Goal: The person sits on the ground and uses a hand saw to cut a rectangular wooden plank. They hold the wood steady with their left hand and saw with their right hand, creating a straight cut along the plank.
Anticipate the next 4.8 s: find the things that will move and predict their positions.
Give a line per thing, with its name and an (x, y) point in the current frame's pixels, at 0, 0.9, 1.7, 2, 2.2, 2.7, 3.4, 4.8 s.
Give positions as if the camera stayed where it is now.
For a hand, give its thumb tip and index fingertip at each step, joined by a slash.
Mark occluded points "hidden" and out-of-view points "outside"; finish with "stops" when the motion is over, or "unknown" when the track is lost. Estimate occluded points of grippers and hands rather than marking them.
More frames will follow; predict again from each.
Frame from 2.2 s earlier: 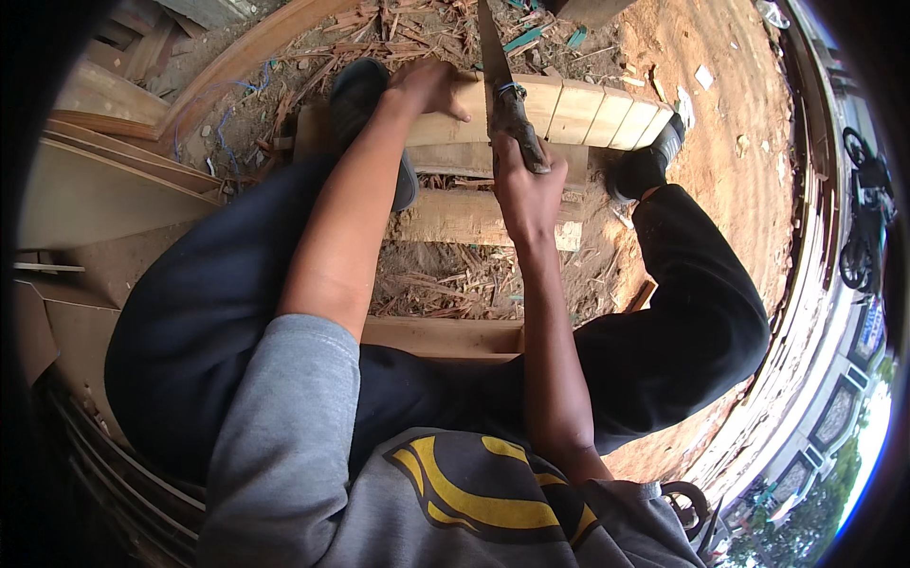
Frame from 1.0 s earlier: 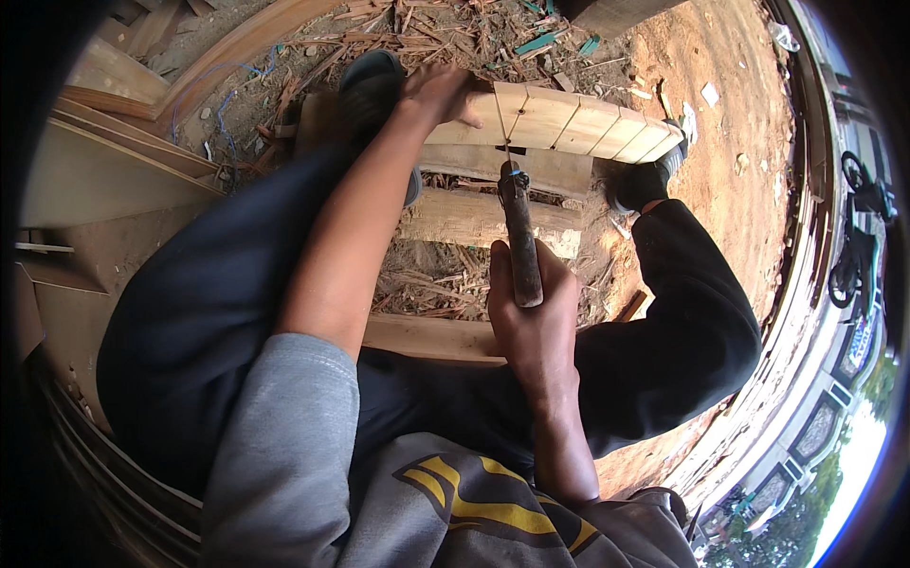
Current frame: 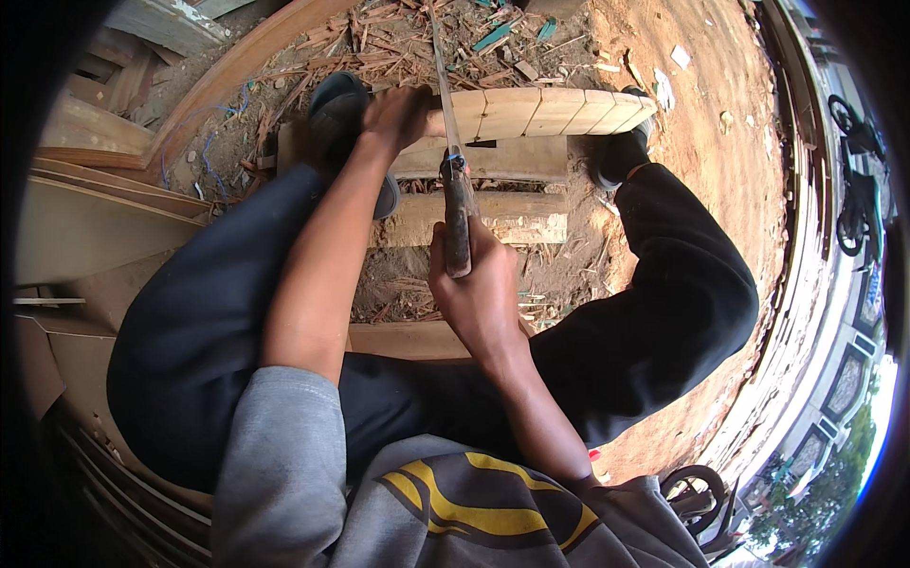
hand saw: (452, 139) (456, 169) (481, 161) (462, 128) (481, 180) (463, 123) (484, 176) (469, 139)
right hand: (446, 252)/(454, 251) (454, 283)/(463, 275) (493, 264)/(497, 279) (482, 219)/(483, 241) (498, 258)/(497, 279) (482, 197)/(483, 222) (505, 262)/(498, 272) (498, 224)/(494, 243)

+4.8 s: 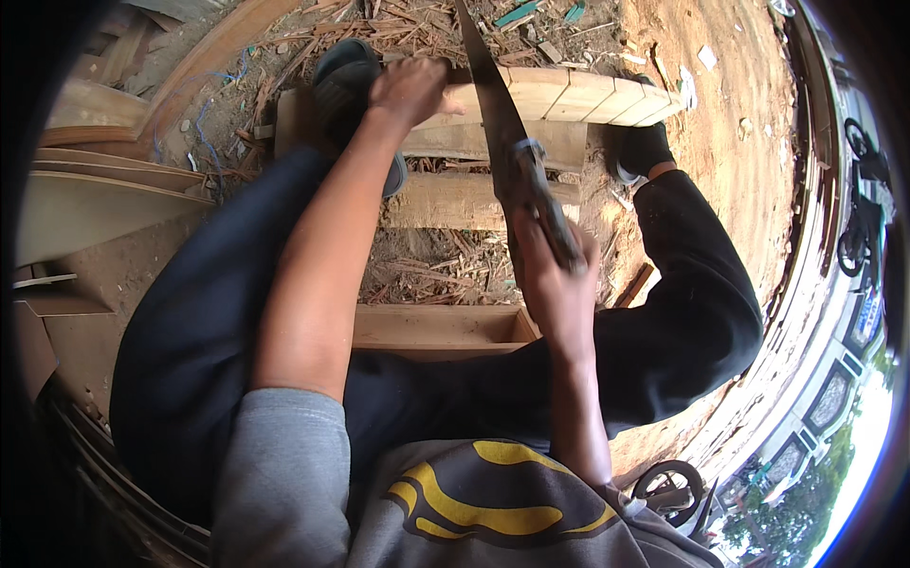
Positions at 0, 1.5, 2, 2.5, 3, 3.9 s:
hand saw: (503, 125) (497, 113) (502, 140) (502, 93) (539, 75) (493, 48)
left hand: (465, 109)/(436, 76) (469, 111)/(446, 80) (463, 107)/(438, 81) (466, 109)/(444, 83) (465, 108)/(441, 76) (466, 105)/(455, 80)
right hand: (526, 224)/(519, 243) (518, 224)/(516, 246) (518, 234)/(516, 252) (527, 175)/(517, 195) (556, 163)/(544, 179) (513, 105)/(506, 127)

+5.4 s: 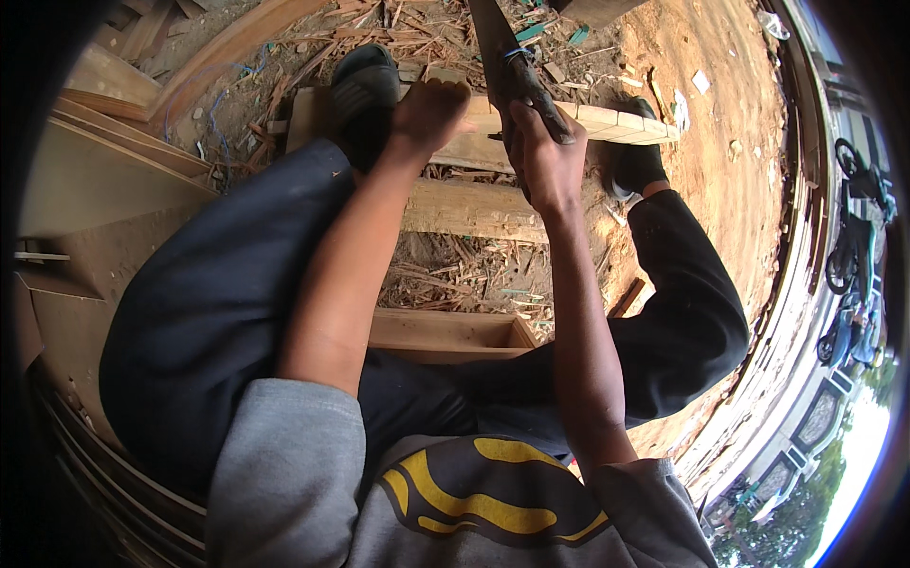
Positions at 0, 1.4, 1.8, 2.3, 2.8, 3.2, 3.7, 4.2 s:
hand saw: (500, 54) (531, 308) (513, 54) (505, 58) (501, 61) (507, 71) (512, 233) (569, 231)
left hand: (471, 127)/(454, 100) (468, 115)/(446, 81) (467, 125)/(448, 97) (470, 120)/(466, 100) (471, 121)/(460, 97) (467, 120)/(452, 97) (466, 117)/(447, 83) (468, 105)/(443, 71)
right hand: (516, 104)/(514, 118) (540, 413)/(541, 417) (530, 116)/(522, 137) (521, 108)/(516, 127) (514, 110)/(512, 121) (529, 107)/(526, 122) (505, 311)/(508, 326) (563, 344)/(560, 353)

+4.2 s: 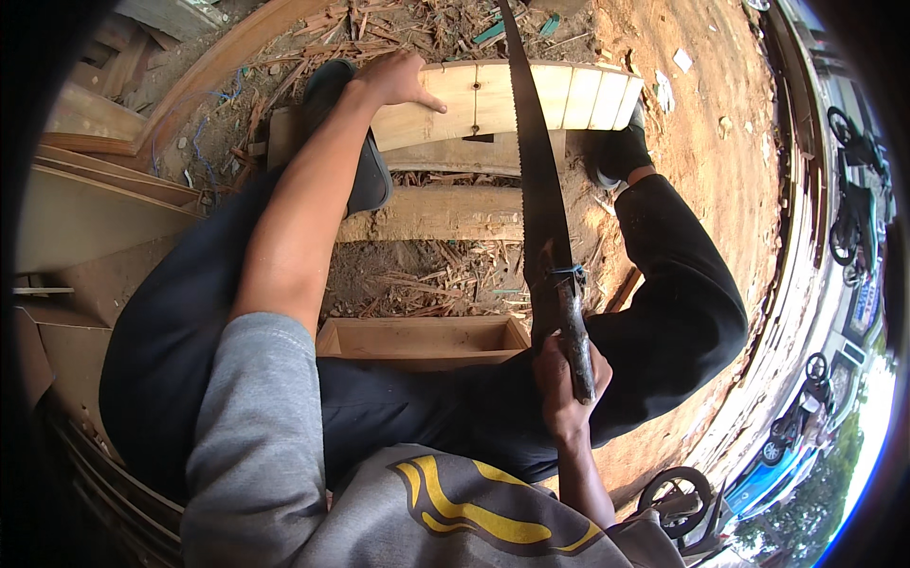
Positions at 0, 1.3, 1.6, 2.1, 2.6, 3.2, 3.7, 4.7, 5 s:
hand saw: (545, 227) (492, 147) (473, 170) (470, 159) (469, 167) (470, 180) stops
light wooden plank with cut lines: (452, 102) (457, 109) (450, 134) stops
left hand: (439, 108)/(412, 77) (435, 155)/(429, 77) (430, 176)/(434, 102) (424, 175)/(436, 106) (433, 188)/(444, 113) (426, 183)/(436, 114) stops
right hand: (546, 344)/(545, 353) (493, 232)/(489, 248) (482, 251)/(480, 267) (482, 230)/(479, 243) (478, 239)/(478, 257) (473, 258)/(472, 267) (464, 255)/(464, 267) stops

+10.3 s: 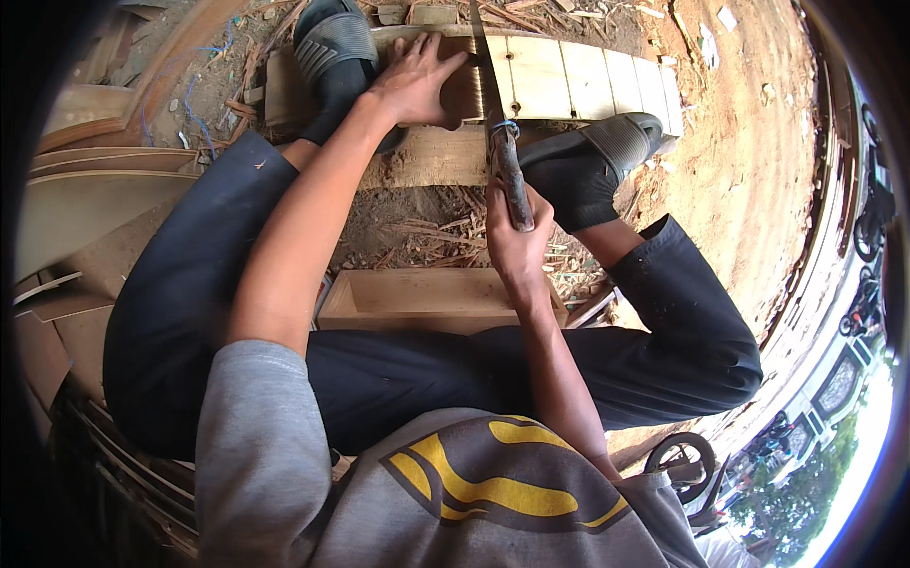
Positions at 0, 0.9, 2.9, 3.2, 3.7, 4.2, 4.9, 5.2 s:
hand saw: (495, 111) (497, 128) (523, 149) (527, 177) (523, 152) (519, 144) (513, 130) (525, 169)
right hand: (491, 193)/(489, 208) (497, 201)/(495, 217) (553, 249)/(551, 275) (555, 276)/(550, 294) (546, 255)/(544, 275) (542, 244)/(541, 262) (532, 230)/(530, 250) (539, 259)/(537, 278)

